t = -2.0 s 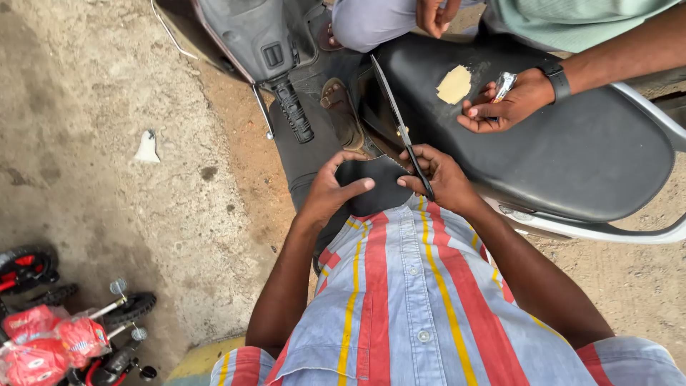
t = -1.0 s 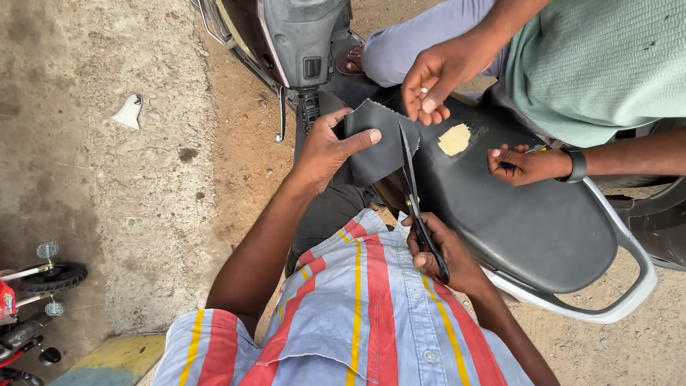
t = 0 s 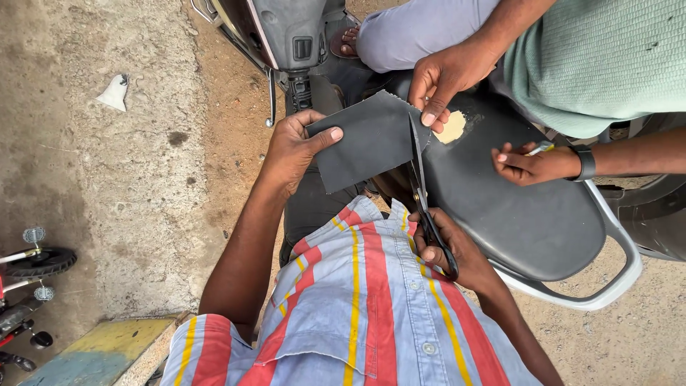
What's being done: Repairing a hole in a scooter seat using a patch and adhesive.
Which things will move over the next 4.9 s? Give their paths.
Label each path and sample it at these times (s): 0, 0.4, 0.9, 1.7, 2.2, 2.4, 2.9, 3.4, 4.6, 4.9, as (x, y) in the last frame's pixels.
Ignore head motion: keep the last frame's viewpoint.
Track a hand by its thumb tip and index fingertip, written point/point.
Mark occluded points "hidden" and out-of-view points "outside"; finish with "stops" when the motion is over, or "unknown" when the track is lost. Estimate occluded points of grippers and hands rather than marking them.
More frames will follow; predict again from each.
black-handled scissors: (420, 196) (420, 195) (425, 195) (428, 197) (427, 197) (426, 198) (427, 198) (424, 189) (422, 184) (419, 180)
left hand: (340, 132)/(335, 125) (338, 130)/(335, 118) (340, 140)/(338, 128) (341, 141)/(344, 118) (340, 140)/(342, 117) (340, 140)/(341, 118) (340, 141)/(342, 118) (339, 143)/(343, 121) (341, 148)/(346, 128) (341, 151)/(346, 131)
right hand: (422, 254)/(412, 222) (412, 250)/(413, 223) (418, 251)/(417, 222) (421, 252)/(421, 222) (418, 256)/(420, 221) (419, 254)/(421, 220) (419, 251)/(420, 219) (418, 244)/(418, 213) (411, 238)/(416, 207) (407, 233)/(411, 203)

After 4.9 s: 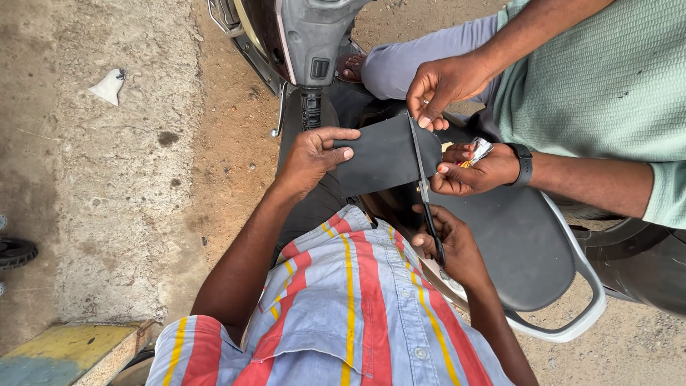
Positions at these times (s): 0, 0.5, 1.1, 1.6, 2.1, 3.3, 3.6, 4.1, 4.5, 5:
black vinyl patch: (384, 154) (381, 153) (380, 155) (344, 158) (376, 180) (394, 132) (405, 131) (442, 128) (455, 140) (452, 143)
black-handled scissors: (423, 190) (422, 187) (419, 175) (411, 172) (422, 150) (433, 224) (436, 231) (463, 226) (445, 222) (446, 216)
left hand: (352, 155)/(358, 137) (349, 153)/(356, 133) (349, 154)/(357, 135) (329, 158)/(328, 144) (354, 195)/(357, 185) (377, 146)/(381, 131) (390, 143)/(393, 126) (436, 163)/(432, 140) (451, 170)/(448, 158) (452, 178)/(444, 169)
right hand: (411, 239)/(414, 211) (408, 236)/(415, 209) (407, 223)/(410, 198) (395, 226)/(405, 194) (392, 198)/(407, 171) (411, 270)/(417, 245) (411, 279)/(419, 253) (436, 263)/(436, 241) (418, 251)/(420, 234) (417, 239)/(419, 226)

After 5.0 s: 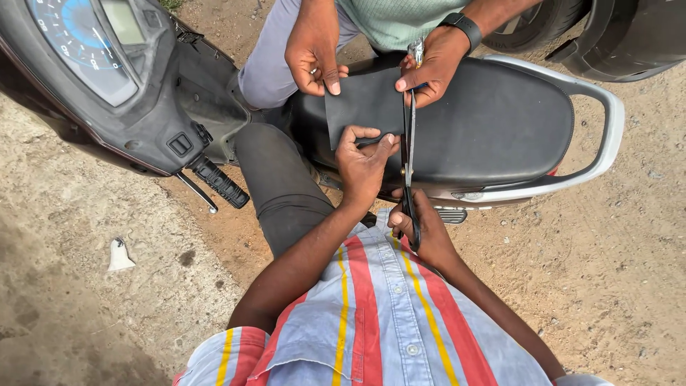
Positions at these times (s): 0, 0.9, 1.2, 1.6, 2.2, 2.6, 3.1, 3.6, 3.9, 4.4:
black vinyl patch: (364, 107) (362, 112) (364, 112) (369, 110) (373, 110) (374, 110) (374, 112) (380, 116) stops
left hand: (388, 137)/(376, 133) (384, 144)/(371, 138) (384, 143)/(373, 139) (389, 142)/(377, 137) (390, 143)/(379, 138) (394, 138)/(389, 136) (393, 138)/(388, 138) (399, 145)/(394, 142) stops
right hand: (391, 213)/(395, 195) (385, 211)/(391, 195) (383, 212)/(391, 196) (381, 210)/(392, 194) (382, 210)/(393, 196) (382, 212)/(394, 198) (383, 216)/(395, 200) (393, 198)/(396, 188) stops

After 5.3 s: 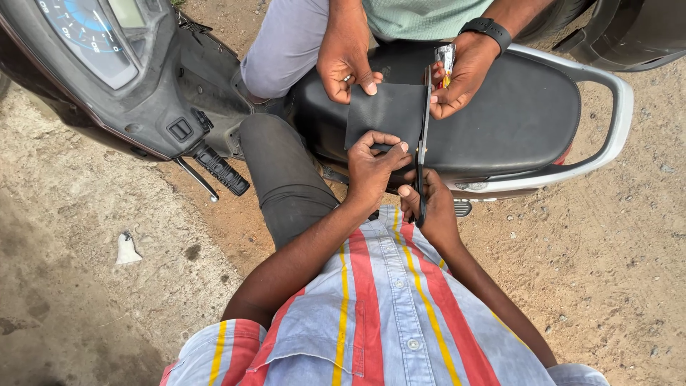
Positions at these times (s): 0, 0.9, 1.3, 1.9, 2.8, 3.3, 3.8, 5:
black vinyl patch: (385, 115) (388, 117) (357, 120) (341, 144) (360, 147) (374, 109) (373, 109) (371, 120)
black-handled scissors: (421, 149) (426, 144) (417, 166) (507, 187) (526, 133) stops
left hand: (403, 144)/(397, 142) (405, 148)/(399, 145) (361, 152)/(358, 148) (328, 165)/(332, 160) (342, 162)/(346, 162) (353, 120)/(355, 114) (357, 124)/(358, 101) (368, 138)/(367, 91)
right hand: (399, 186)/(407, 180) (402, 177)/(409, 177) (402, 205)/(420, 189) (477, 206)/(510, 210) (440, 139)/(452, 136) (392, 116)/(396, 112) (385, 123)/(394, 107) (384, 124)/(385, 98)

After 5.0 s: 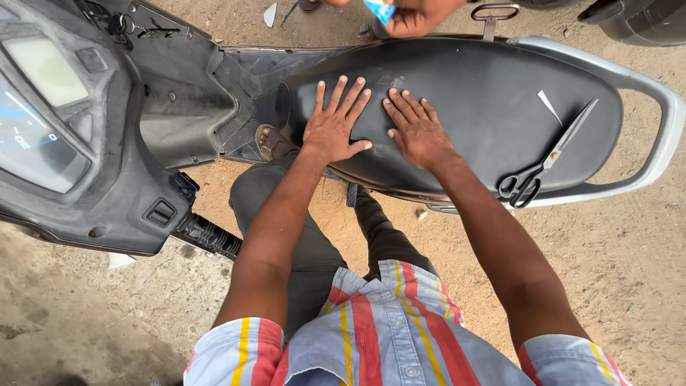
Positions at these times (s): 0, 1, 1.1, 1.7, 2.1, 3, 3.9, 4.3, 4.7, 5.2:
black vinyl patch: (373, 127) (363, 120) (362, 120) (362, 108) (361, 115) (303, 141) (369, 86) (383, 97) (394, 96) (385, 102)
left hand: (370, 147)/(367, 91) (368, 141)/(368, 86) (367, 142)/(367, 86) (357, 142)/(363, 80) (358, 150)/(365, 92) (307, 168)/(283, 114) (358, 115)/(348, 46) (368, 114)/(366, 53) (384, 115)/(384, 78) (373, 129)/(376, 80)
right hand: (388, 132)/(388, 100) (372, 113)/(381, 81) (364, 114)/(377, 78) (361, 123)/(376, 82) (355, 129)/(365, 87) (316, 159)/(304, 118) (377, 118)/(365, 54) (385, 124)/(381, 63) (386, 125)/(382, 59) (384, 130)/(399, 89)

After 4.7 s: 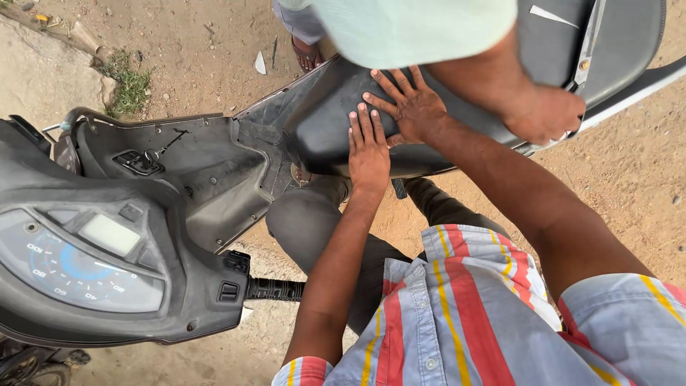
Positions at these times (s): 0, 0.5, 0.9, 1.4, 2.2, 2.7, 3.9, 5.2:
black vinyl patch: (386, 123) (380, 132) (361, 144) (372, 190) (338, 246) (343, 245) (399, 263) (361, 241)
left hand: (383, 142)/(372, 111) (377, 157)/(366, 115) (348, 161)/(345, 152) (335, 199)/(359, 186) (303, 286)/(310, 215) (308, 245)/(316, 238) (381, 261)/(380, 257) (332, 242)/(334, 229)
right hand: (387, 151)/(365, 97) (386, 156)/(389, 117) (373, 149)/(381, 126) (388, 240)/(375, 236) (371, 259)/(381, 248) (377, 251)/(395, 253) (414, 239)/(412, 229) (399, 230)/(400, 224)

